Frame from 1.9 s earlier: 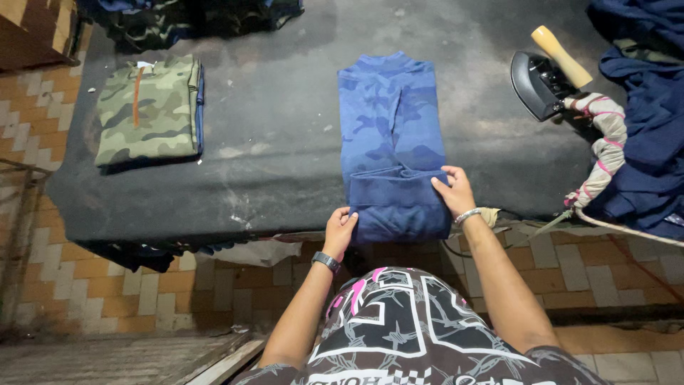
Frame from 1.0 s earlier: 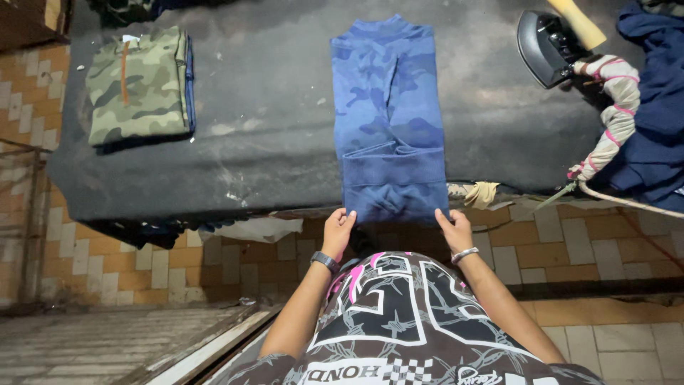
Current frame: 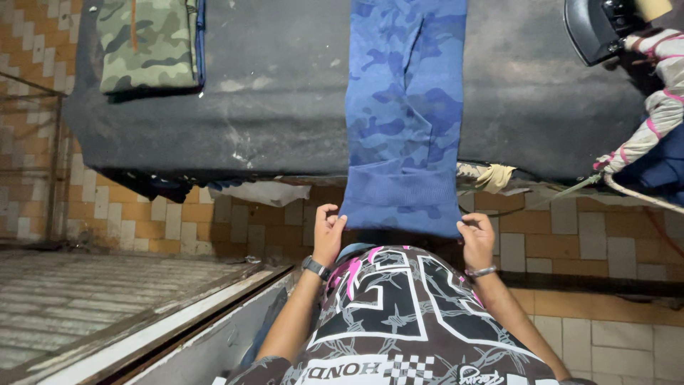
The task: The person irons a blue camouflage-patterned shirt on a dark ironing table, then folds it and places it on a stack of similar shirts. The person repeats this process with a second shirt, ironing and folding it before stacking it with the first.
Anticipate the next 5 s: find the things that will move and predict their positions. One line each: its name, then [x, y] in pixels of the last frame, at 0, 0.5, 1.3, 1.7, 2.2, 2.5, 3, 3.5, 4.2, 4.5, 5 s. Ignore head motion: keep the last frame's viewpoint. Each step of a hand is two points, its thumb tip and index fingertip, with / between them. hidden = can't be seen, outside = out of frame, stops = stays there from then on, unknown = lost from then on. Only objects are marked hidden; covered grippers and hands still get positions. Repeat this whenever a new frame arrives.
blue camouflage zip-neck shirt: [406, 107] [399, 86] [424, 57] [418, 55] [417, 45] [418, 52] [422, 44] [417, 59] [413, 46] [413, 45] [405, 41]
left hand: [344, 218]/[338, 211] [340, 174]/[335, 167] [367, 71]/[362, 79] [364, 63]/[351, 48] [368, 31]/[358, 12] [369, 31]/[365, 18] [352, 29]/[346, 20] [367, 95]/[364, 89] [356, 103]/[347, 95] [398, 80]/[395, 57] [428, 86]/[421, 53]
right hand: [458, 224]/[464, 219] [480, 177]/[485, 170] [492, 66]/[498, 56] [475, 47]/[474, 34] [456, 10]/outside [459, 10]/outside [486, 23]/[504, 7] [476, 100]/[479, 106] [474, 91]/[482, 84] [472, 88]/[478, 83] [434, 87]/[445, 58]

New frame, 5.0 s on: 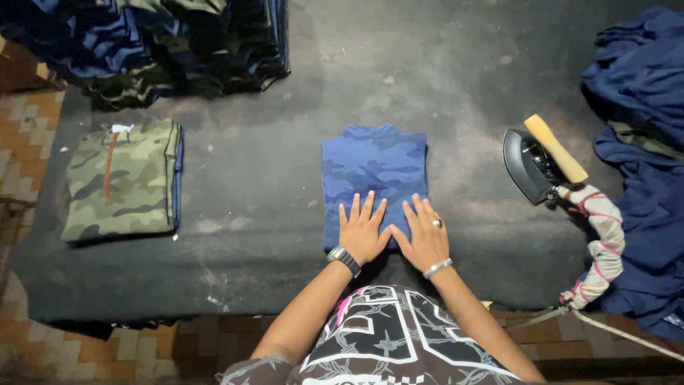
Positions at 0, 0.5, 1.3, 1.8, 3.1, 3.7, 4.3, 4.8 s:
steam iron with wooden handle: [537, 163] [544, 158] [429, 178] [347, 167] [414, 214] [384, 214] [317, 162] [318, 159]
left hand: [392, 228]/[384, 199] [429, 220]/[420, 189] [317, 246]/[314, 239] [329, 245]/[331, 243] [327, 238]/[329, 233] [322, 239]/[321, 234] [320, 245]/[320, 241] [323, 246]/[323, 244]
right hand: [396, 230]/[405, 206] [534, 167]/[577, 139] [443, 182]/[453, 166] [366, 163]/[370, 154] [419, 208]/[435, 197] [397, 209]/[407, 191] [330, 154]/[337, 141] [323, 152]/[328, 134]

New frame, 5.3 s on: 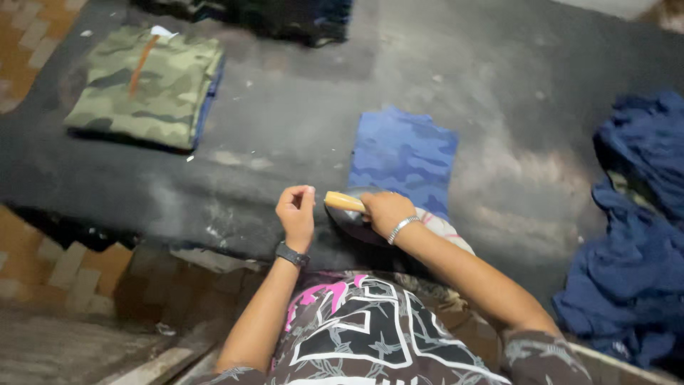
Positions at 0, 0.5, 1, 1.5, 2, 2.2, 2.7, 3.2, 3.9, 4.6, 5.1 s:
blue camouflage zip-neck shirt: [402, 169] [402, 169] [402, 169] [405, 181] [369, 123] [413, 124] [411, 152] [401, 143] [399, 156] [393, 146] [363, 159]
steam iron with wooden handle: [355, 214] [484, 209] [549, 206] stops
left hand: [311, 191]/[309, 192] [306, 232]/[306, 231] [376, 214]/[382, 214] [380, 187]/[392, 183] [404, 124]/[382, 97] [438, 113]/[417, 74] [363, 188]/[357, 184] [354, 182]/[340, 172] [353, 180]/[345, 186] [342, 183]/[334, 179] [289, 168]/[282, 171]
right hand: [367, 217]/[370, 210] [481, 228]/[507, 193] [413, 228]/[421, 201] [418, 208]/[415, 194] [437, 207]/[451, 198] [431, 201]/[439, 197] [453, 204]/[461, 205] [448, 202]/[460, 199] [440, 127]/[449, 125] [426, 113]/[439, 98] [393, 124]/[390, 109]

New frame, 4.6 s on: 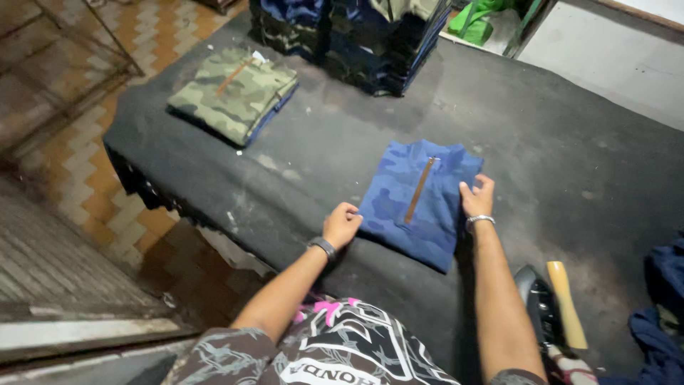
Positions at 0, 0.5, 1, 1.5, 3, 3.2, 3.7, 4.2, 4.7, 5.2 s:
blue camouflage zip-neck shirt: [420, 201] [375, 197] [242, 69] [263, 67] stops
left hand: [359, 217]/[354, 211] [314, 185]/[308, 187] [184, 93]/[177, 93] [175, 116]/[173, 116] [384, 231]/[388, 222] [377, 227]/[381, 218] [381, 228]/[386, 218] [388, 227]/[394, 215] [379, 230]/[385, 218] [370, 232]/[373, 220]
right hand: [459, 180]/[477, 171] [416, 177]/[418, 163] [290, 62]/[292, 46] [319, 115]/[323, 108] outside outside outside outside outside [576, 299]/[582, 298]

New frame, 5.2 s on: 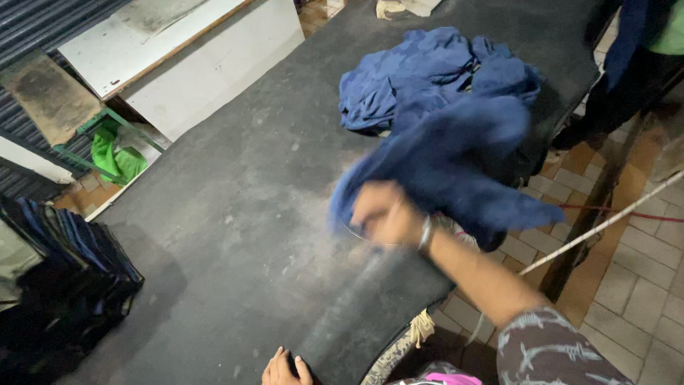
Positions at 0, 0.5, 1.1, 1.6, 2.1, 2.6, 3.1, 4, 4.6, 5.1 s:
blue camouflage zip-neck shirt: [449, 160] [362, 245] [355, 242] outside [215, 374] [219, 368] [254, 275] [265, 371] [297, 374] [332, 342]
blue camouflage zip-neck shirt: hidden [434, 238] [425, 235] [410, 257] [402, 165] [476, 145] stops
left hand: [296, 356]/[284, 350] [285, 363]/[273, 350] [330, 288]/[328, 300] outside outside outside/[264, 374] outside outside outside outside
right hand: [366, 221]/[364, 220] [401, 288]/[404, 276] [414, 206]/[424, 189] [400, 322]/[392, 271] [430, 139]/[427, 110] [391, 215]/[378, 187] [388, 239]/[396, 231] [368, 284]/[367, 282] [359, 330]/[351, 318] [415, 275]/[425, 281]

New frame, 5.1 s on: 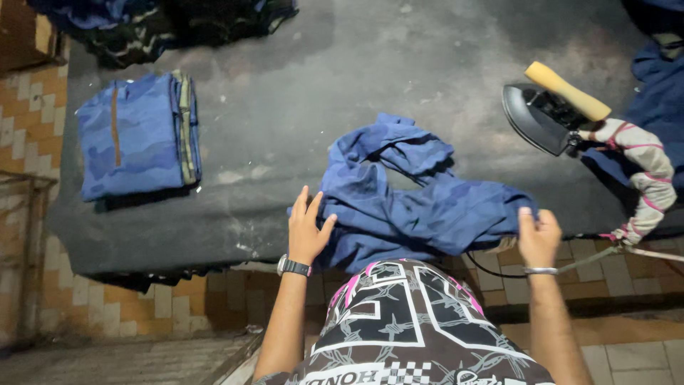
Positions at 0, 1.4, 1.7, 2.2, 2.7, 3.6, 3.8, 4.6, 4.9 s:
blue camouflage zip-neck shirt: [401, 203] [401, 183] [429, 218] [427, 250] outside [593, 361] [565, 336] [359, 157] [365, 155]
left hand: [333, 216]/[320, 194] [402, 277]/[423, 269] [327, 247]/[362, 238] [358, 278]/[392, 279] [429, 322]/[430, 314] [382, 249]/[389, 230] [329, 152]/[325, 125] [289, 225]/[283, 221] [284, 211]/[271, 207]
right hand: [524, 209]/[528, 221] [464, 203]/[482, 164] [460, 222]/[494, 192] [453, 254]/[452, 241] outside outside outside [449, 220]/[457, 213] [435, 212]/[452, 199]

